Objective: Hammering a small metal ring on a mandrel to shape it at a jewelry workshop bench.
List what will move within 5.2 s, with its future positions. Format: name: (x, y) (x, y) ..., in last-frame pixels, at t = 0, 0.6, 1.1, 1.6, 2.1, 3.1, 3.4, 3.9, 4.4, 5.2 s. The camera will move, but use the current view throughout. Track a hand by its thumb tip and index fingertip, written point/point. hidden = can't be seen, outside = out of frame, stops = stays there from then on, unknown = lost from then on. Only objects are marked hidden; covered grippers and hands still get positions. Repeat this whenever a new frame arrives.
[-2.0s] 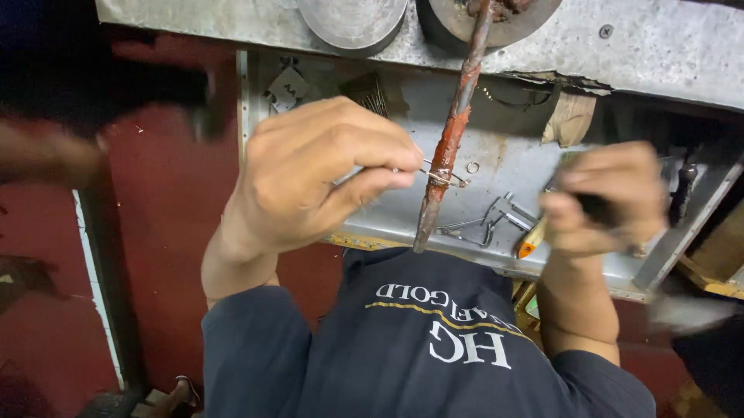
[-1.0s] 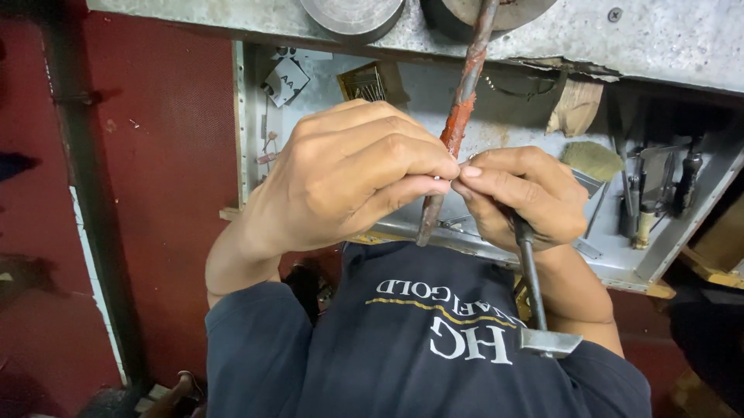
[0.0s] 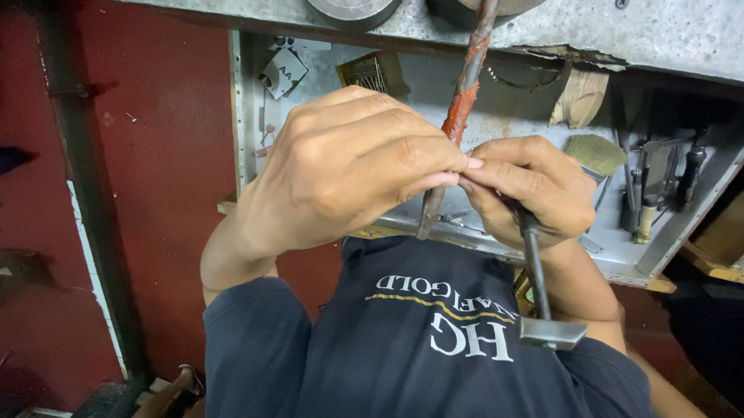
small steel hammer with black handle: (538, 282) (534, 264) (524, 273) (523, 273) (602, 250) (561, 204) (555, 214) (553, 210) (544, 201) (640, 242)
left hand: (456, 171)/(462, 162) (460, 171)/(459, 162) (456, 165)/(449, 159) (457, 161)/(456, 157) (448, 138)/(449, 164) (464, 151)/(454, 161) (455, 140)/(448, 165) (464, 155)/(452, 161) (432, 118)/(441, 162) (453, 164)/(448, 161)
right hand: (461, 177)/(469, 164) (456, 173)/(474, 161) (465, 172)/(470, 162) (465, 173)/(470, 161) (556, 184)/(569, 167) (634, 254)/(658, 200) (630, 262)/(653, 204) (627, 255)/(648, 198) (618, 250)/(631, 194) (532, 186)/(561, 186)

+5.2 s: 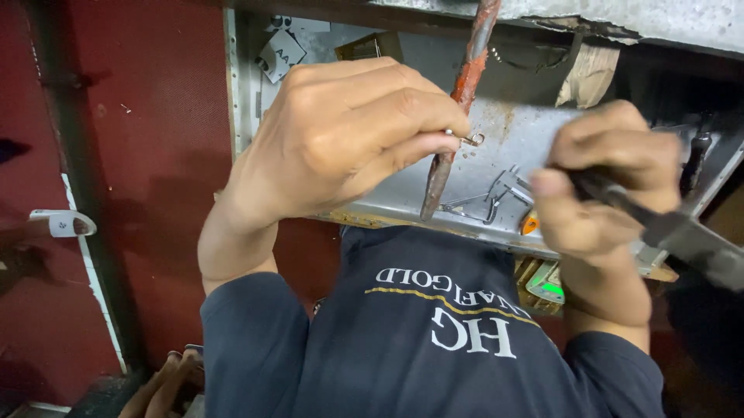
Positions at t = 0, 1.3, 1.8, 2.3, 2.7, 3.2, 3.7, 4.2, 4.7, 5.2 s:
small steel hammer with black handle: (651, 221) (714, 209) (530, 211) (526, 232) (524, 229) (624, 220) (605, 204) (559, 188) (552, 171) (650, 185)
thin metal wire ring: (465, 138) (470, 135) (473, 137) (469, 139) (470, 137) (470, 136) (472, 136) (477, 141) stops
left hand: (462, 134)/(456, 132) (463, 124)/(462, 131) (465, 131)/(465, 130) (466, 130)/(467, 130) (468, 131)/(464, 127) (472, 132)/(468, 126) (470, 129)/(470, 127) (473, 104)/(465, 127) (484, 117)/(470, 129) (483, 133)/(465, 133)
right hand: (539, 166)/(569, 166) (660, 153)/(666, 142) (475, 149)/(492, 137) (477, 134)/(483, 140) (476, 129)/(482, 138) (645, 201)/(613, 153) (670, 197)/(698, 214) (658, 205)/(683, 189) (635, 230)/(634, 216) (718, 218)/(718, 240)

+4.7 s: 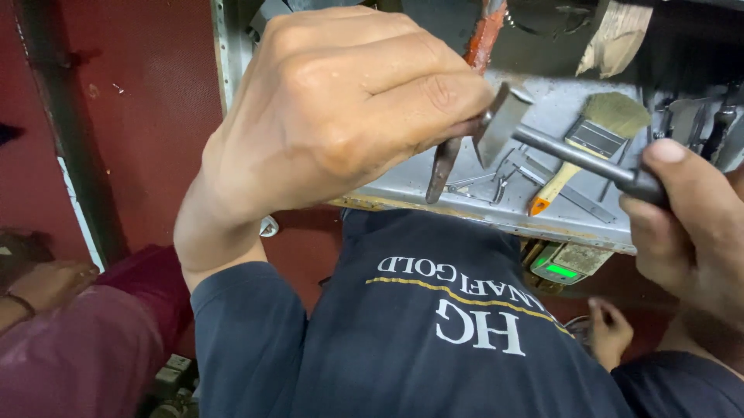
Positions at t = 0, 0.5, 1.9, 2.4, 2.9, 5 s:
small steel hammer with black handle: (560, 150) (662, 163) (559, 159) (596, 170) (631, 181) hidden
thin metal wire ring: (486, 116) (485, 116) hidden (490, 121) (486, 124) (463, 109)
left hand: (490, 87)/(474, 102) (489, 106)/(467, 106) (464, 63)/(455, 117) (496, 97)/(463, 111) (490, 99)/(461, 116) (438, 97)/(439, 101)
right hand: (648, 212)/(648, 198) (733, 197)/(731, 220) (646, 201)/(659, 179) unknown

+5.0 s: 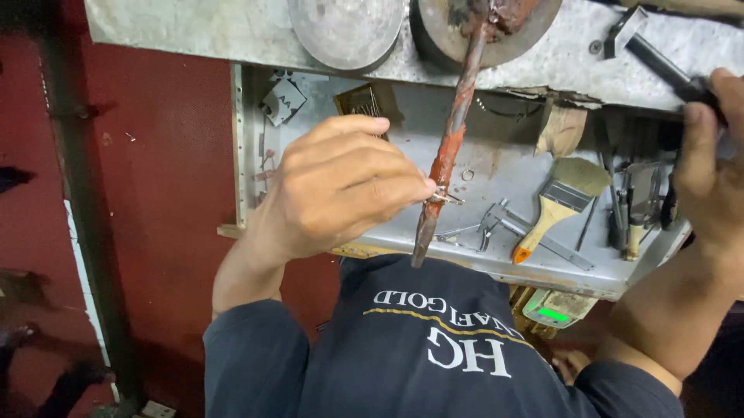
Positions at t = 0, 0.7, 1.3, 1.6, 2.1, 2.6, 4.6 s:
left hand: (426, 187)/(426, 190) (416, 186)/(420, 179) (411, 184)/(414, 178) (418, 181)/(417, 179) (413, 188)/(416, 177) (422, 184)/(427, 177) (421, 179)/(424, 172)

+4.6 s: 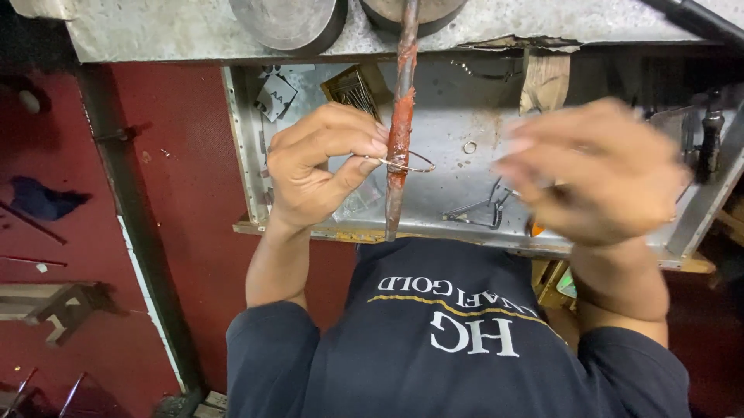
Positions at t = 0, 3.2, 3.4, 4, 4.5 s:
left hand: (378, 155)/(380, 148) (268, 30)/(288, 27) (353, 171)/(367, 154) (378, 169)/(385, 159) (380, 168)/(387, 157)
right hand: (517, 156)/(520, 158) (435, 149)/(418, 166) (439, 147)/(418, 163) (448, 147)/(422, 163) (440, 144)/(420, 161)

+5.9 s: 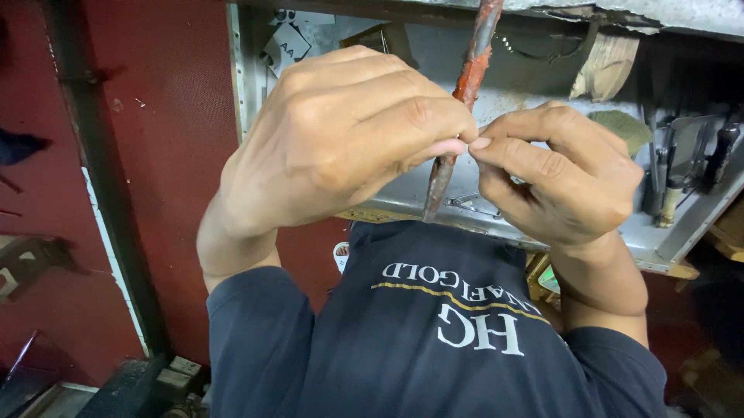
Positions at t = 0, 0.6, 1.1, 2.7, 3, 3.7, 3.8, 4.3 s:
small steel hammer with black handle: hidden hidden hidden hidden hidden (578, 270) (567, 277) (608, 264)
left hand: (460, 133)/(462, 137) (464, 130)/(467, 137) (462, 134)/(464, 135) (441, 142)/(457, 131) (440, 142)/(452, 132) (452, 143)/(467, 125) (453, 143)/(468, 126) (470, 138)/(475, 122)

